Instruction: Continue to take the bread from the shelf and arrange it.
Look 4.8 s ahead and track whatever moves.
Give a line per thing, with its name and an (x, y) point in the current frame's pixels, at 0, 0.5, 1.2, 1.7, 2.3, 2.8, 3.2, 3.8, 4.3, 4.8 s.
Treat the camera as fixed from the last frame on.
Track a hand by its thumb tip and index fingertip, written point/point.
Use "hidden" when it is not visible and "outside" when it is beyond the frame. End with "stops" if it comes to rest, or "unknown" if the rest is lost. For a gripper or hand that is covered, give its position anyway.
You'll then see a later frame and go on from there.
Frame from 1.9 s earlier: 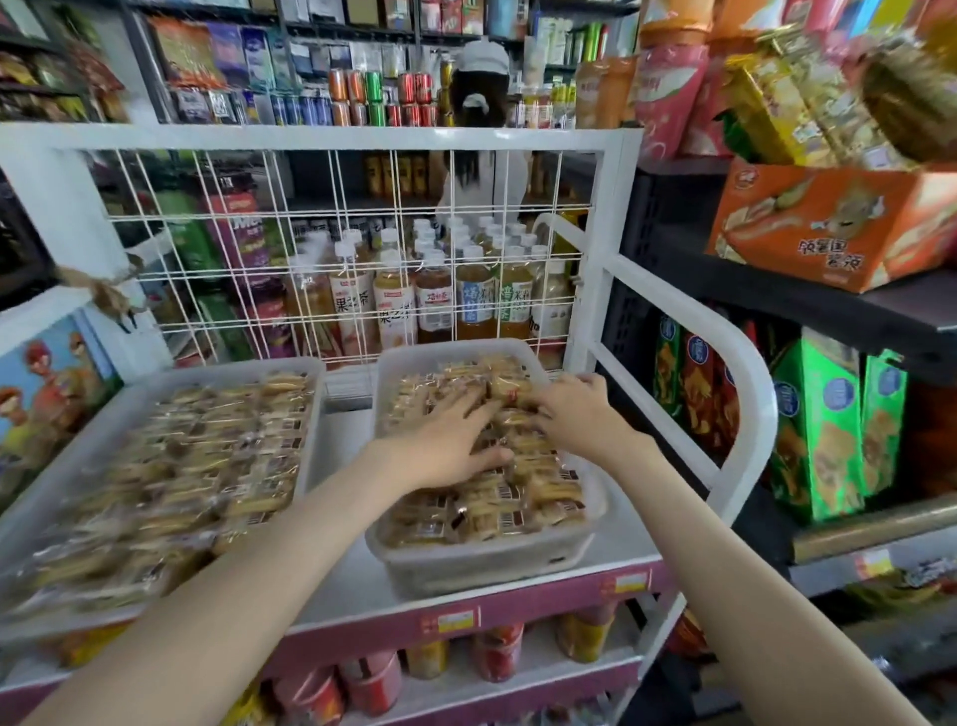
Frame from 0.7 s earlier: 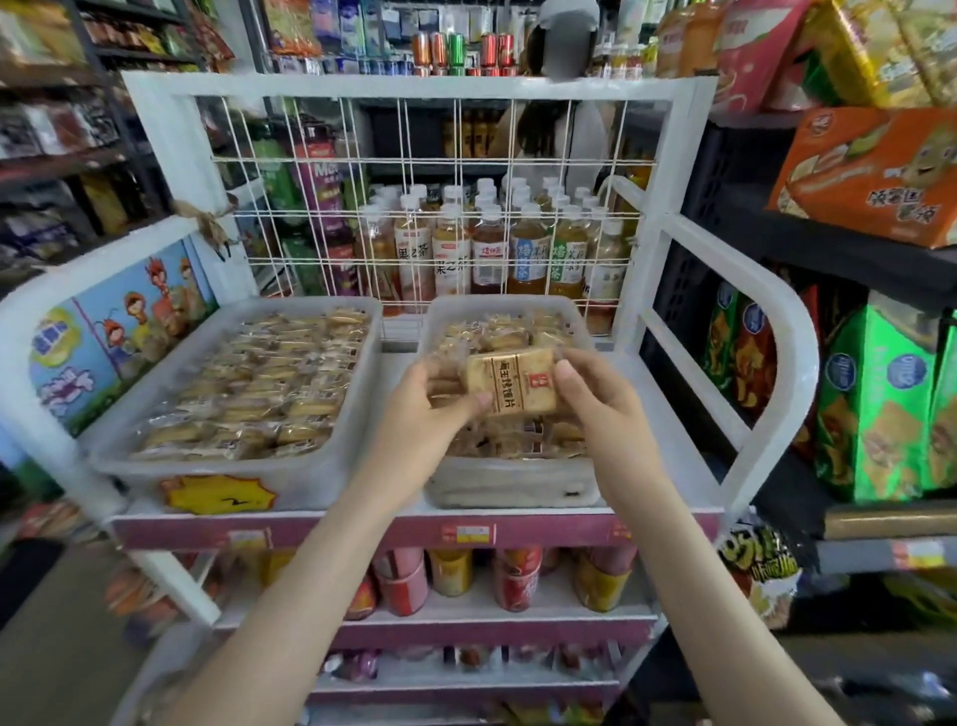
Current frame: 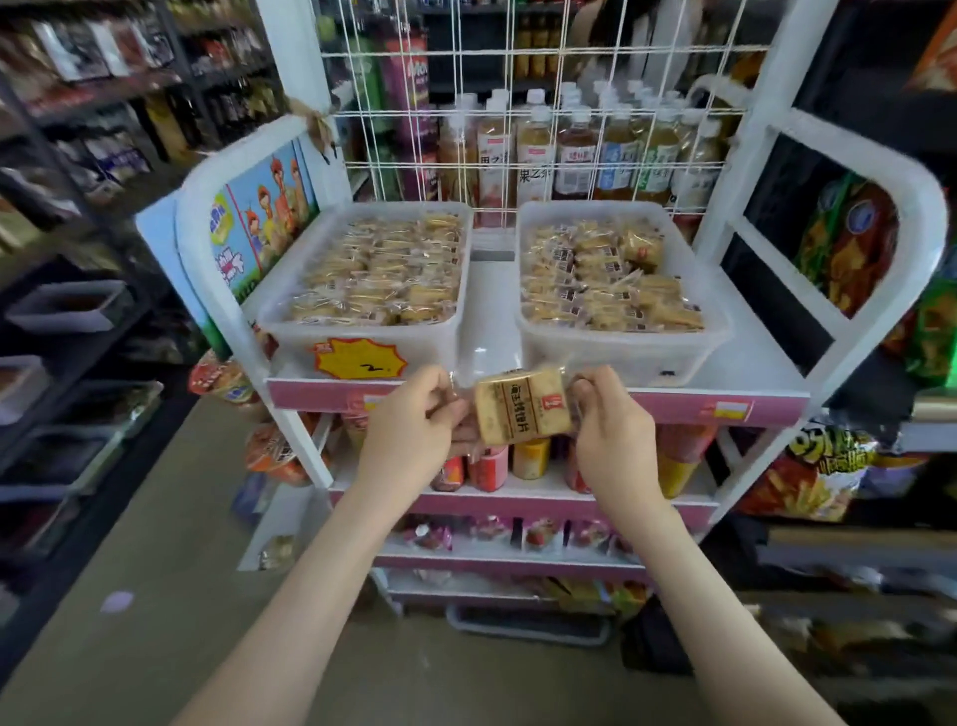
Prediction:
wrapped bread slice packet: (522, 406) (484, 492) (503, 482) (518, 503) (597, 416) (672, 233) (669, 216) (640, 252) (642, 249) hidden
wrapped bread slice packet: hidden hidden hidden hidden hidden hidden hidden (649, 271) (654, 276) (721, 241)
left hand: (458, 403)/(455, 409) (425, 474)/(419, 482) (488, 478)/(487, 462) (485, 491)/(491, 453) (563, 400)/(556, 369) (706, 197)/(677, 193) (649, 290)/(628, 235) (633, 314)/(626, 251) (641, 310)/(625, 253) (643, 301)/(619, 270)
right hand: (589, 389)/(577, 399) (549, 469)/(526, 496) (560, 480)/(548, 438) (580, 486)/(563, 483) (660, 394)/(656, 376) (658, 269)/(675, 207) (679, 218)/(680, 184) (663, 246)/(659, 218) (635, 277)/(639, 278) (708, 255)/(710, 220)

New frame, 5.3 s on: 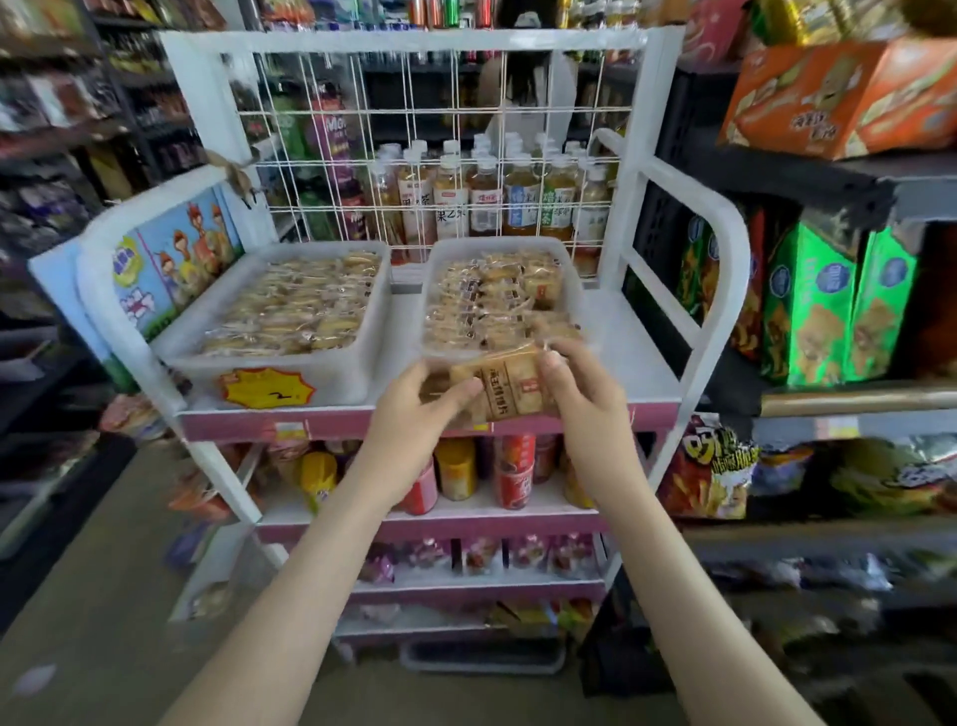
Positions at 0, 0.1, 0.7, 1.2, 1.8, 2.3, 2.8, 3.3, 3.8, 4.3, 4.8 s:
wrapped bread slice packet: (504, 385) (473, 432) (415, 595) (415, 588) (413, 568) (371, 582) (396, 564) (472, 487) (505, 272) (543, 280) (543, 290)
left hand: (479, 372)/(471, 366) (444, 420)/(433, 415) (351, 562)/(344, 583) (346, 553)/(343, 567) (388, 557)/(415, 532) (355, 589)/(369, 531) (374, 574)/(388, 520) (452, 493)/(459, 447) (485, 242)/(512, 250) (531, 328)/(521, 281) (530, 332)/(533, 264)
right hand: (542, 354)/(531, 343) (521, 398)/(500, 395) (491, 545)/(461, 562) (495, 529)/(475, 555) (377, 593)/(356, 571) (454, 539)/(431, 537) (517, 518)/(491, 535) (541, 471)/(529, 469) (477, 313)/(505, 249) (552, 291)/(547, 272) (549, 289)/(551, 253)

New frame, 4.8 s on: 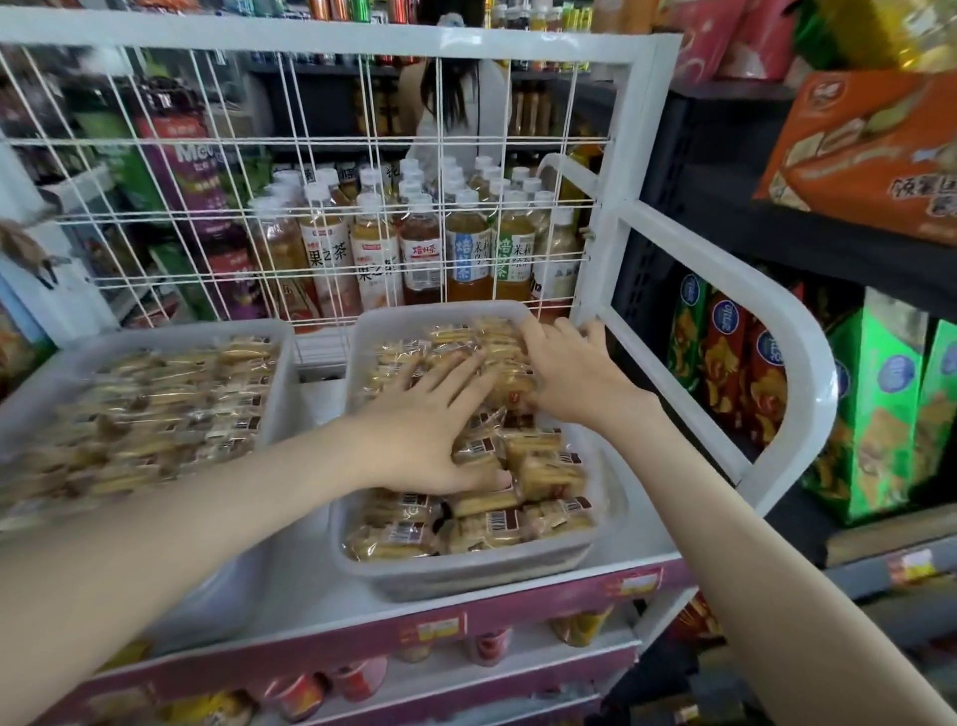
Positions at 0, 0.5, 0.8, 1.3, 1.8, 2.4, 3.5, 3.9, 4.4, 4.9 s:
wrapped bread slice packet: (532, 445) (532, 445) (527, 452) (554, 437) (538, 417) (588, 536) outside outside outside outside
left hand: (509, 477)/(501, 363) (512, 486)/(512, 385) (513, 485)/(515, 392) (514, 483)/(518, 389) (526, 497)/(504, 437) (528, 526)/(516, 487) outside outside outside outside
right hand: (521, 386)/(520, 336) (517, 434)/(507, 419) (508, 448)/(498, 426) (538, 448)/(520, 424) (526, 395)/(539, 409) (652, 488)/(645, 482) outside outside outside outside

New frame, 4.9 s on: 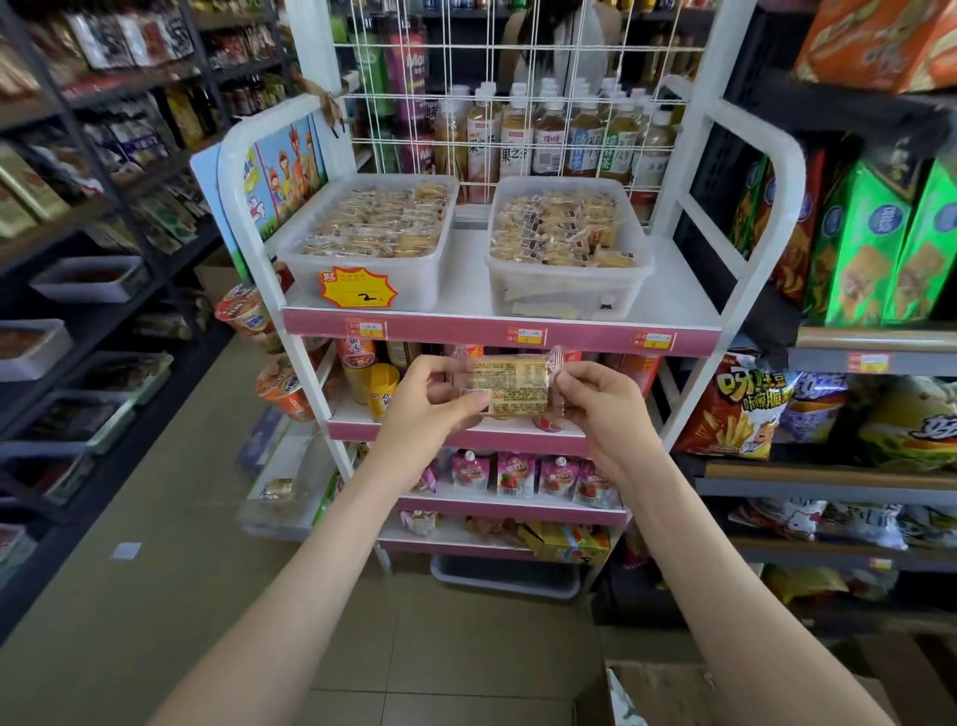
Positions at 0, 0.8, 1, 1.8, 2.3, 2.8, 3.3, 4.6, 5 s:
wrapped bread slice packet: (508, 386) (584, 259) (612, 192) (605, 242) (606, 230) hidden hidden hidden hidden
wrapped bread slice packet: hidden hidden hidden (612, 235) (612, 235) (614, 235) (633, 188) (514, 430) (486, 412)
left hand: (487, 394)/(467, 367) (585, 260)/(566, 215) (604, 160)/(614, 161) (595, 262)/(591, 215) (597, 264)/(598, 225) (599, 263)/(598, 221) (603, 218)/(593, 199) (462, 418)/(462, 415) (441, 399)/(441, 398)
right hand: (560, 383)/(548, 383) (564, 312)/(587, 236) (577, 220)/(605, 182) (606, 245)/(612, 228) (595, 222)/(610, 213) (611, 253)/(603, 239) (624, 216)/(641, 188) (580, 400)/(564, 436) (548, 385)/(527, 406)

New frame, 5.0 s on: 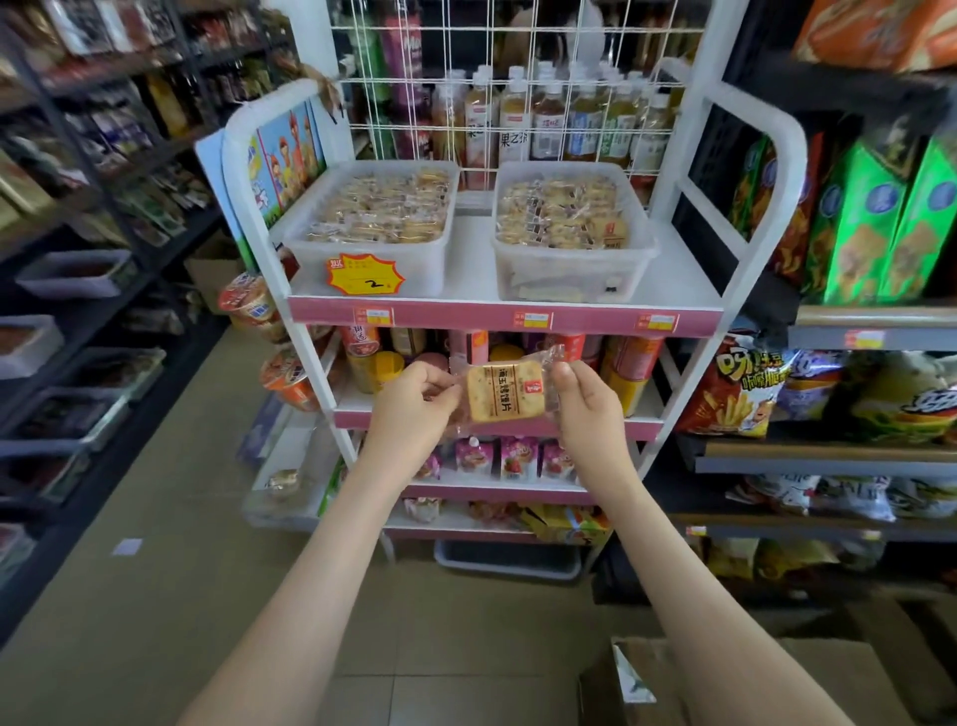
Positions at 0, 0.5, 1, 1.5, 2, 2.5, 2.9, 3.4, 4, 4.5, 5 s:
wrapped bread slice packet: (505, 391) (493, 335) (516, 313) (501, 303) (513, 314) (569, 288) (623, 164) (625, 210) (604, 222) (611, 217) hidden
left hand: (457, 380)/(457, 379) (500, 346)/(493, 327) (495, 329)/(484, 318) (468, 325)/(453, 313) (473, 333)/(464, 321) (528, 305)/(518, 291) (618, 204)/(611, 166) (605, 244)/(593, 211) (600, 245)/(587, 212) (598, 239)/(595, 206) (596, 253)/(599, 224)
right hand: (561, 364)/(540, 386) (507, 372)/(480, 355) (522, 356)/(498, 324) (514, 323)/(541, 275) (556, 307)/(556, 285) (620, 281)/(644, 271) (597, 167)/(608, 154) (624, 218)/(615, 193) (606, 233)/(614, 214) (611, 252)/(595, 239) (634, 209)/(628, 222)

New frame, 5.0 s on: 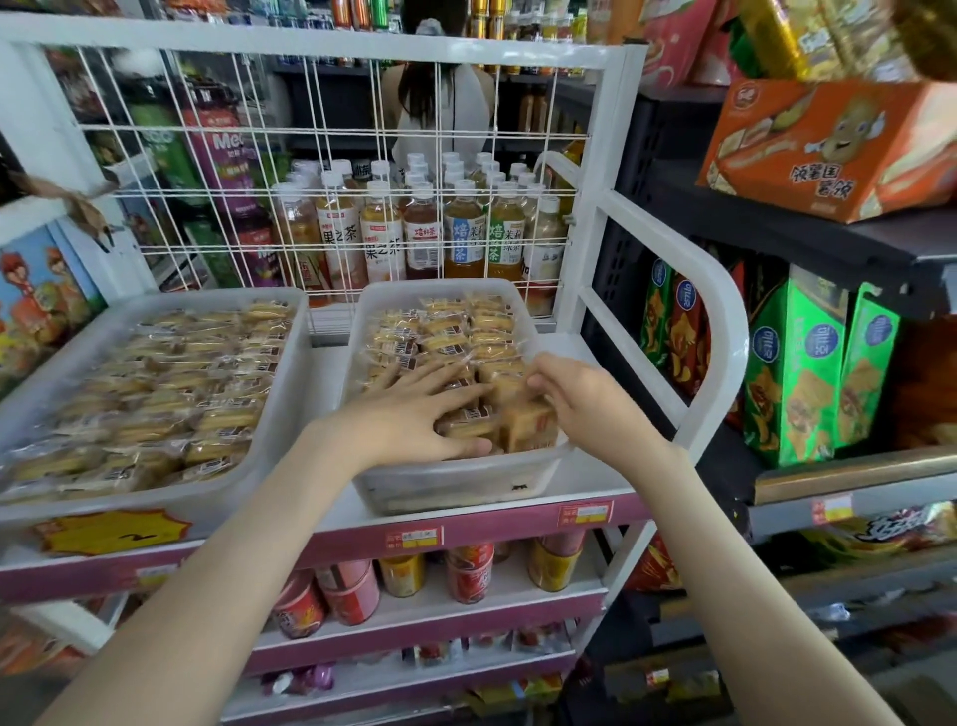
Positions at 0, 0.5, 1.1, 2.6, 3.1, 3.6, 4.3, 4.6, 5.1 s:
wrapped bread slice packet: (526, 421) (556, 406) (375, 641) outside outside outside outside outside (575, 379)
left hand: (491, 445)/(492, 383) (524, 434)/(497, 367) (303, 659)/(304, 657) outside outside outside outside outside/(449, 639) (475, 401)/(462, 345)
right hand: (535, 374)/(529, 388) (628, 350)/(603, 358) (455, 562)/(436, 597) outside outside outside outside outside (579, 370)/(622, 364)

